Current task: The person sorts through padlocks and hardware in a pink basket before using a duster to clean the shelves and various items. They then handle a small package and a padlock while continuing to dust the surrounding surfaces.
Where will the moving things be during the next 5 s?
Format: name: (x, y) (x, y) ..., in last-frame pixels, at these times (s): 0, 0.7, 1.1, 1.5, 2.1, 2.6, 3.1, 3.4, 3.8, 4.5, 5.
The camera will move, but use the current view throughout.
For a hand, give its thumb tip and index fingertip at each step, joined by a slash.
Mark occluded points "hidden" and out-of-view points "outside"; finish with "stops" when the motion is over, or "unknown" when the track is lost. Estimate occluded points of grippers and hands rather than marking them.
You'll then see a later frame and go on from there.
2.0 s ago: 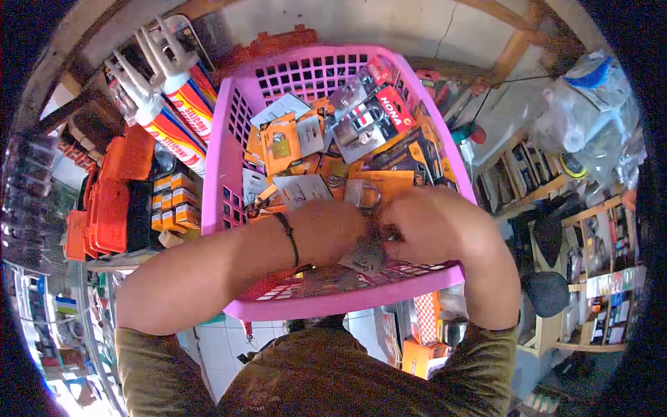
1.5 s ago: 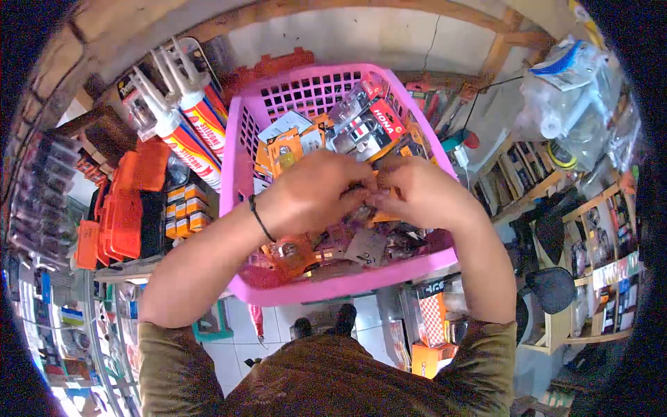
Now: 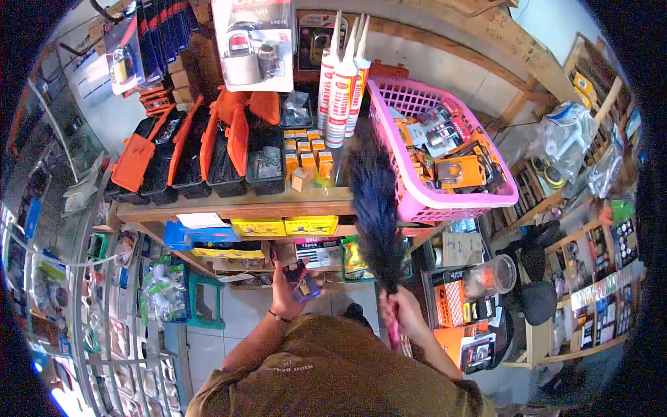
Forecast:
black feather duster with pink handle: (375, 214) (327, 287) (344, 272) (329, 283) (339, 279) (335, 282) (332, 289) (345, 279) (344, 281) (352, 271) (333, 287)
blue carded brass padlock package: (302, 281) (310, 237) (294, 249) hidden hidden hidden (298, 244) (296, 247) (293, 250) (289, 256) (294, 241)
left hand: (275, 260)/(308, 258) (272, 221)/(323, 211) (256, 228)/(303, 213) (255, 228)/(305, 212) (259, 224)/(310, 209) (248, 230)/(298, 211) (251, 229)/(303, 213) (252, 234)/(298, 214) (250, 238)/(303, 220) (248, 237)/(293, 214) (247, 232)/(296, 212)
right hand: (392, 291)/(384, 301) (379, 336)/(390, 343) (381, 331)/(393, 340) (386, 332)/(397, 338) (390, 331)/(398, 337) (391, 330)/(400, 338) (392, 335)/(401, 343) (395, 333)/(405, 343) stops

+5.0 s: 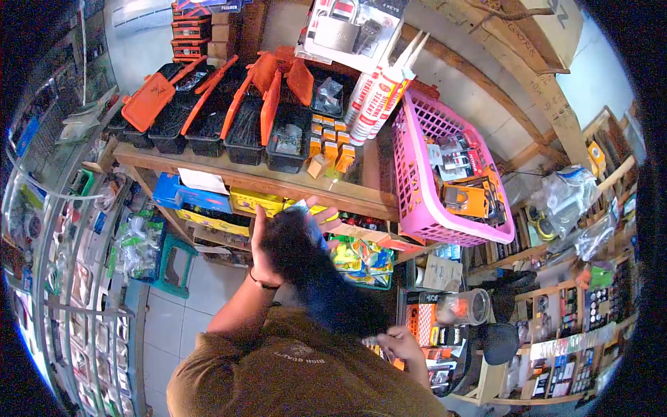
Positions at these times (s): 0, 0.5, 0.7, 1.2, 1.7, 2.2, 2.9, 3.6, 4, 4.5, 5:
black feather duster with pink handle: (321, 281) (314, 290) (316, 285) (326, 273) (329, 269) (338, 268) (347, 259) (329, 272) (323, 274) (328, 276) (330, 274)
blue carded brass padlock package: (306, 224) (301, 225) (299, 223) (295, 224) (290, 226) (286, 228) (287, 232) (289, 218) (287, 214) hidden hidden
left hand: (259, 203)/(314, 196) (250, 199)/(313, 191) (253, 199)/(312, 192) (252, 197)/(309, 190) (249, 198)/(307, 187) (255, 200)/(310, 194) (250, 203)/(303, 193) (249, 202)/(303, 191) (244, 201)/(306, 192) (252, 200)/(311, 192) (253, 205)/(311, 192)

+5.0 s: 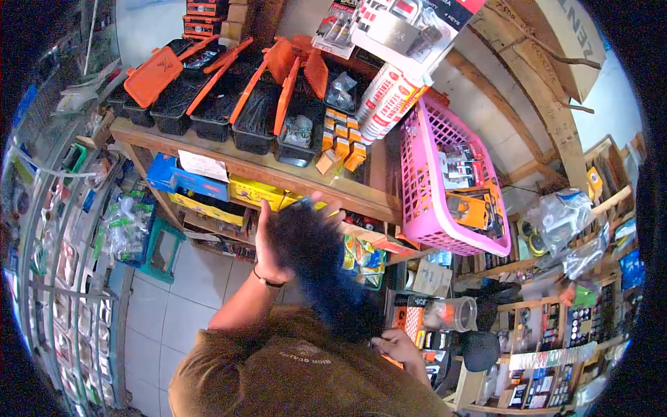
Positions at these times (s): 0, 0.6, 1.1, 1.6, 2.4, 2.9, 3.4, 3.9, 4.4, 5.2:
black feather duster with pink handle: (328, 273) (315, 278) (327, 267) (328, 271) (328, 265) (306, 266) (300, 254) (325, 236) (334, 226) (340, 236)
blue carded brass padlock package: hidden (292, 218) (284, 219) (282, 223) (279, 231) (266, 233) (250, 225) (307, 193) (360, 181) (404, 170)
left hand: (262, 198)/(325, 190) (256, 201)/(308, 190) (262, 205)/(304, 195) (278, 202)/(298, 193) (252, 202)/(296, 192) (247, 201)/(281, 191) (218, 194)/(264, 171) (278, 150)/(339, 147) (336, 130)/(396, 140) (362, 138)/(419, 147)
right hand: (375, 339)/(382, 348) (373, 331)/(380, 342) (373, 332)/(381, 340) (378, 330)/(388, 342) (364, 331)/(369, 340) (347, 338)/(353, 346) (354, 322)/(365, 334) (370, 312)/(376, 325) (362, 316)/(365, 319) (372, 321)/(376, 331)

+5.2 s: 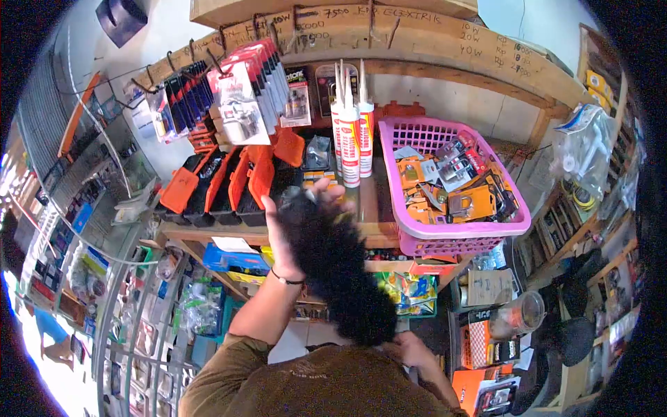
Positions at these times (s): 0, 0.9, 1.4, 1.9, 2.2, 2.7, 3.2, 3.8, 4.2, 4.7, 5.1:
black feather duster with pink handle: (336, 271) (332, 277) (333, 271) (354, 257) (371, 250) (344, 259) (302, 269) (294, 246) (282, 271) (286, 276) (305, 261)
blue carded brass padlock package: (308, 203) (312, 212) (303, 205) (286, 224) (293, 230) (267, 238) (229, 241) (192, 242) (206, 218) (207, 235) (209, 248)
left hand: (256, 198)/(321, 179) (258, 193)/(333, 180) (258, 189)/(325, 175) (258, 190)/(316, 175) (252, 196)/(318, 176) (238, 206)/(301, 184) (194, 214)/(244, 187) (171, 221)/(211, 194) (185, 217)/(224, 193) (185, 224)/(228, 204) (190, 229)/(228, 205)
right hand: (385, 342)/(393, 352) (389, 342)/(399, 352) (389, 338)/(400, 351) (386, 338)/(395, 349) (392, 339)/(403, 350) (385, 341)/(396, 352) (364, 330)/(379, 345) (347, 322)/(362, 335) (343, 333)/(359, 345) (345, 332)/(356, 346) (350, 340)/(360, 353)

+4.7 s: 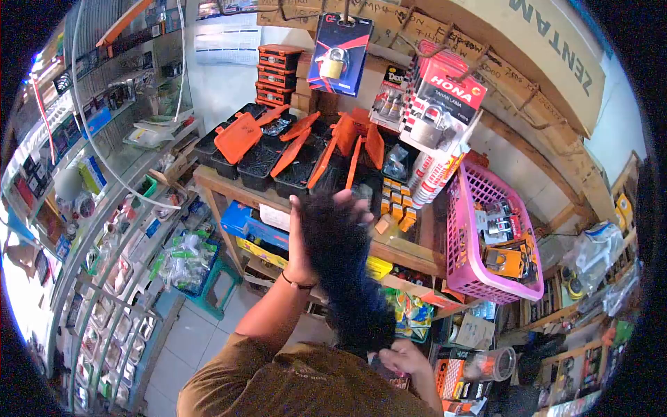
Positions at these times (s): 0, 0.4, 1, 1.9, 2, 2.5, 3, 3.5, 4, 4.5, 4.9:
black feather duster with pink handle: (346, 276) (367, 267) (366, 272) (383, 259) (416, 243) (404, 189) (407, 194) stops
blue carded brass padlock package: (324, 220) (321, 237) (324, 242) (335, 239) (331, 244) (334, 229) (339, 31) (342, 54) (491, 102) hidden hidden
left hand: (289, 193)/(347, 190) (286, 200)/(350, 193) (292, 203)/(343, 195) (305, 206)/(348, 207) (305, 212)/(340, 212) (324, 217)/(321, 191) outside (337, 30)/(333, 15) (473, 281)/(483, 268) (503, 269)/(507, 266) (494, 283)/(493, 279)
right hand: (389, 345)/(394, 359) (387, 352)/(393, 365) (388, 351)/(384, 361) (398, 340)/(391, 351) (411, 317)/(399, 324) (399, 231)/(407, 218) (404, 163)/(430, 110) (350, 88)/(361, 45) (498, 283)/(502, 271) (522, 277)/(519, 274) (519, 279)/(517, 272)

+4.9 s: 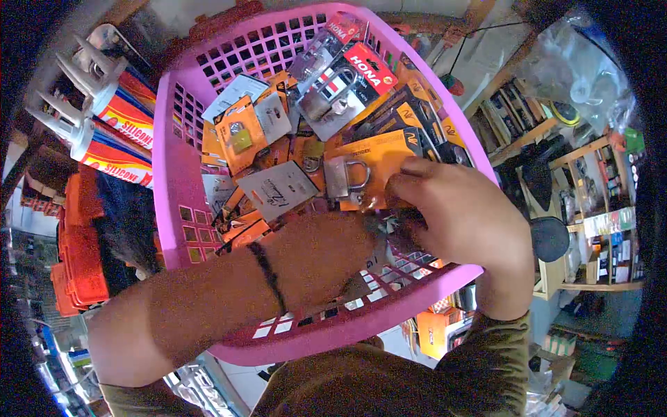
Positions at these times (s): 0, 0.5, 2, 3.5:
black feather duster with pink handle: (130, 224) (130, 224) (130, 224) (206, 335)
blue carded brass padlock package: hidden hidden (190, 409) (156, 360)
left hand: (345, 271)/(343, 255) (337, 210)/(353, 191) (163, 389)/(174, 387) (136, 355)/(134, 335)
right hand: (419, 225)/(407, 204) (410, 206)/(407, 194) (161, 388)/(155, 383) (285, 374)/(298, 372)

